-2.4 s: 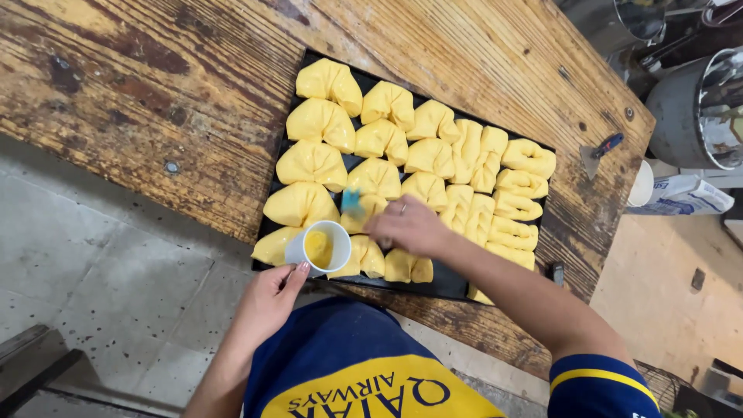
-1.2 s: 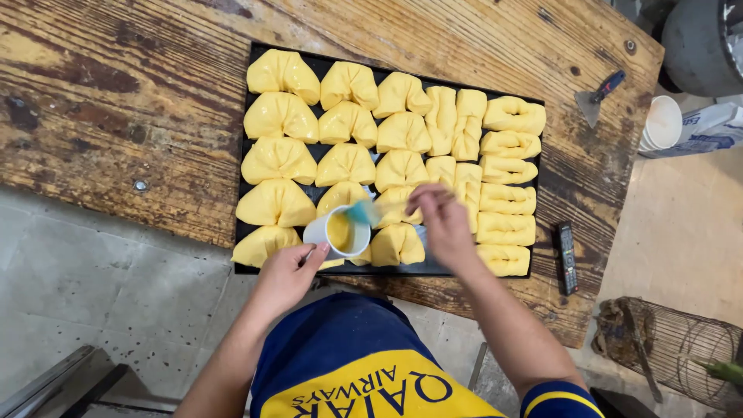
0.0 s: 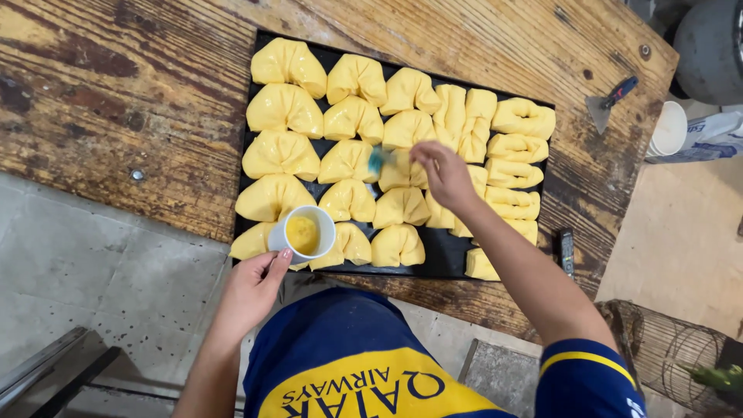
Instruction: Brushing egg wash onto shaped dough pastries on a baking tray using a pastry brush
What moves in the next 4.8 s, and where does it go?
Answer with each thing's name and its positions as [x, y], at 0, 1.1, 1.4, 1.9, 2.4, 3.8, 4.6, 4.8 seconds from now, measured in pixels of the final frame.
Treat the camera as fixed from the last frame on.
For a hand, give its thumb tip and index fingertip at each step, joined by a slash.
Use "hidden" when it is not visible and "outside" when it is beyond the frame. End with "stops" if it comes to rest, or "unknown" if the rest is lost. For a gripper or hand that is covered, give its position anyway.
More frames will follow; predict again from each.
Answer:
white cup of egg wash: [304, 233] [302, 225] [310, 219] [341, 194] [315, 188] [277, 216] [392, 268] [390, 283]
pastry brush with teal bristles: [392, 159] [388, 132] [374, 164] [363, 192] [399, 69] [334, 88] [412, 270] [414, 281]
left hand: [285, 252]/[277, 287] [283, 244]/[278, 279] [289, 236]/[284, 268] [326, 206]/[310, 239] [298, 204]/[284, 239] [263, 236]/[245, 270] [373, 274]/[356, 300] [374, 288]/[355, 315]
right hand: [419, 157]/[411, 155] [416, 139]/[405, 138] [395, 172]/[391, 170] [385, 184]/[375, 188] [431, 76]/[418, 70] [363, 68]/[355, 77] [438, 273]/[428, 268] [436, 280]/[426, 279]

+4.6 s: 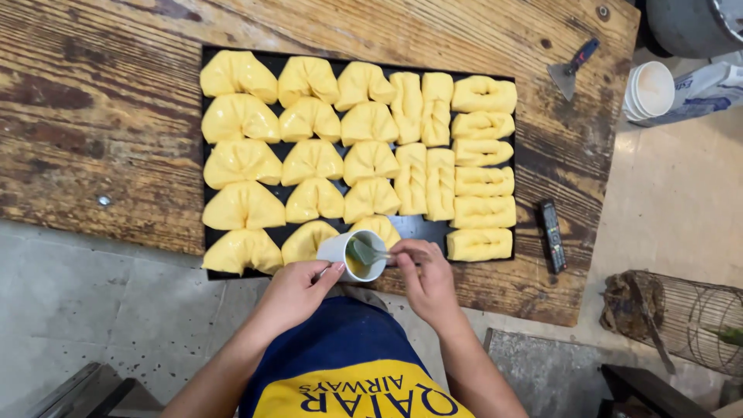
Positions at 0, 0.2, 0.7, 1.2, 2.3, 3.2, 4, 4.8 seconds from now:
white cup of egg wash: [358, 255] [361, 272] [337, 282] [313, 288] [328, 274] [349, 275] [339, 274] [335, 265]
pastry brush with teal bristles: [376, 254] [383, 266] [393, 234] [369, 230] [380, 256] [414, 239] [402, 246] [411, 188]
left hand: [340, 264]/[325, 291] [345, 278]/[330, 308] [323, 299]/[312, 329] [298, 308]/[290, 345] [312, 291]/[300, 326] [327, 292]/[323, 325] [321, 291]/[312, 326] [317, 284]/[311, 315]
right hand: [401, 253]/[392, 250] [404, 262]/[395, 262] [426, 221]/[414, 225] [389, 232]/[378, 227] [420, 265]/[408, 258] [444, 235]/[435, 237] [411, 240]/[404, 238] [428, 201]/[421, 195]

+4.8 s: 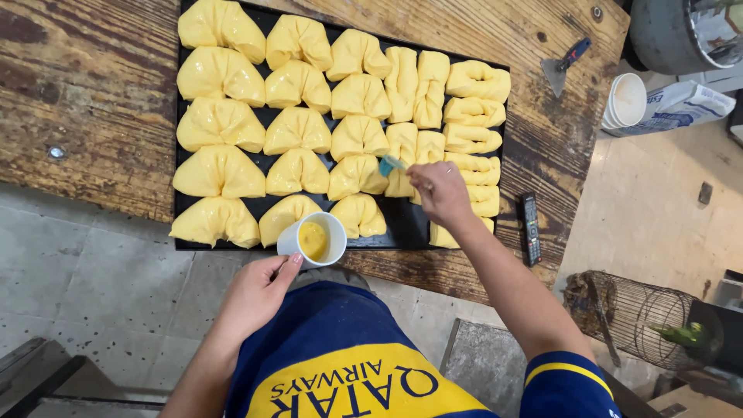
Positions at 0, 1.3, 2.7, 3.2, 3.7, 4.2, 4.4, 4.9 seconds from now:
white cup of egg wash: [316, 239] [334, 203] [311, 205] [322, 181] [275, 208] [276, 196] stops
pastry brush with teal bristles: [398, 167] [385, 146] [359, 191] [369, 121] [354, 92] [344, 3] [335, 79] [358, 92]
left hand: [295, 257]/[287, 290] [319, 214]/[300, 253] [293, 216]/[277, 255] [306, 192]/[289, 227] [260, 225]/[241, 257] [263, 214]/[243, 246] stops
right hand: [415, 182]/[408, 175] [412, 160]/[398, 154] [407, 204]/[391, 203] [415, 97]/[399, 106] [364, 71]/[358, 76] [354, 11]/[347, 8] [342, 76]/[337, 80] [375, 95]/[365, 94]

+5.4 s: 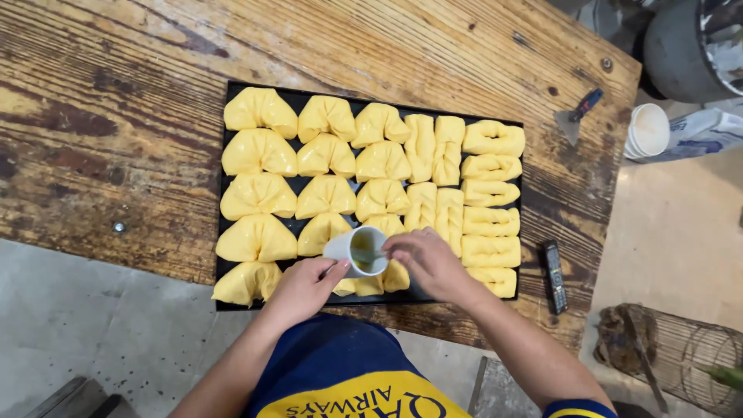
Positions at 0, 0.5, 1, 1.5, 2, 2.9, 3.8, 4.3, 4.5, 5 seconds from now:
white cup of egg wash: [361, 251] [345, 255] [318, 256] [308, 254] [308, 254] [444, 296] [412, 313] [415, 309] [414, 307] [426, 304]
pastry brush with teal bristles: [375, 254] [425, 155] [418, 147] [417, 110] [414, 131] [479, 302] [454, 250] [448, 202] [443, 260] [462, 261]
left hand: [350, 261]/[332, 292] [334, 265]/[316, 299] [303, 271]/[284, 299] [294, 269]/[274, 299] [291, 269]/[270, 297] [429, 307]/[414, 329] [404, 334]/[396, 363] [407, 329]/[399, 357] [406, 326]/[400, 352] [418, 322]/[412, 349]
right hand: [393, 251]/[380, 246] [451, 158]/[441, 154] [441, 132]/[430, 138] [442, 105]/[436, 104] [435, 128]/[428, 126] [498, 296]/[481, 294] [472, 238]/[461, 240] [462, 208]/[454, 204] [459, 266]/[450, 265] [490, 256]/[471, 261]

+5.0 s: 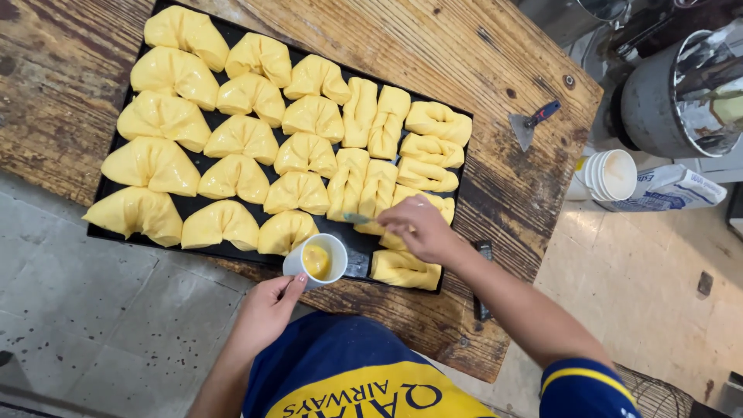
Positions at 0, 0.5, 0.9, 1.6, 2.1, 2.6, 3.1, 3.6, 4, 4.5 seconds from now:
white cup of egg wash: [318, 260] [365, 253] [347, 256] [332, 259] [338, 255] [351, 255] [361, 242] [356, 218] [356, 233] [354, 222]
pastry brush with teal bristles: [366, 219] [379, 252] [388, 201] [386, 229] [405, 184] [399, 255] [391, 227] [415, 114] [414, 80] [391, 123]
left hand: [304, 277]/[292, 306] [348, 258]/[331, 292] [333, 269]/[313, 297] [317, 275]/[299, 304] [320, 272]/[295, 298] [335, 268]/[318, 295] [343, 254]/[333, 281] [346, 230]/[323, 264] [343, 241]/[318, 268] [339, 233]/[313, 254]
right hand: [395, 217]/[376, 221] [402, 246]/[389, 246] [416, 187]/[405, 191] [407, 230]/[396, 233] [440, 195]/[424, 194] [460, 266]/[440, 265] [424, 215]/[413, 229] [445, 109]/[434, 108] [428, 86]/[423, 82] [408, 112]/[399, 119]

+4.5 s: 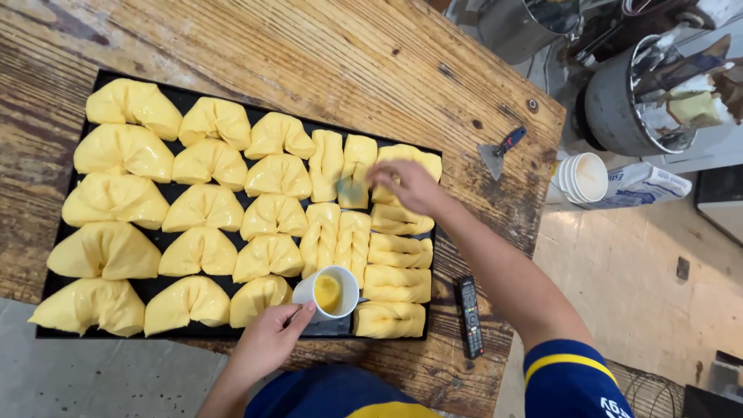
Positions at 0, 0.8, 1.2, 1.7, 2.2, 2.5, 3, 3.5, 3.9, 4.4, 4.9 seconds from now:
white cup of egg wash: [330, 291] [346, 265] [338, 257] [330, 266] [319, 277] [312, 283] [302, 279] [311, 259] [304, 271] [305, 278] [303, 278]
pastry brush with teal bristles: [359, 185] [363, 267] [386, 203] [378, 197] [371, 150] [342, 177] [349, 237] [337, 241] [344, 139] [319, 190] [343, 164]
left hand: [314, 305]/[288, 332] [333, 275]/[306, 303] [326, 268]/[324, 294] [316, 280]/[312, 310] [306, 292]/[279, 321] [300, 301]/[276, 333] [290, 296]/[274, 331] [299, 271]/[280, 312] [292, 288]/[267, 321] [294, 295]/[276, 330] [292, 294]/[276, 331]
right hand: [375, 174]/[367, 179] [388, 259]/[375, 260] [431, 186]/[416, 188] [397, 178]/[388, 184] [391, 153]/[381, 148] [368, 168]/[354, 172] [385, 225]/[372, 228] [371, 221]/[357, 222] [364, 140]/[354, 139] [331, 184]/[328, 186] [365, 156]/[357, 157]

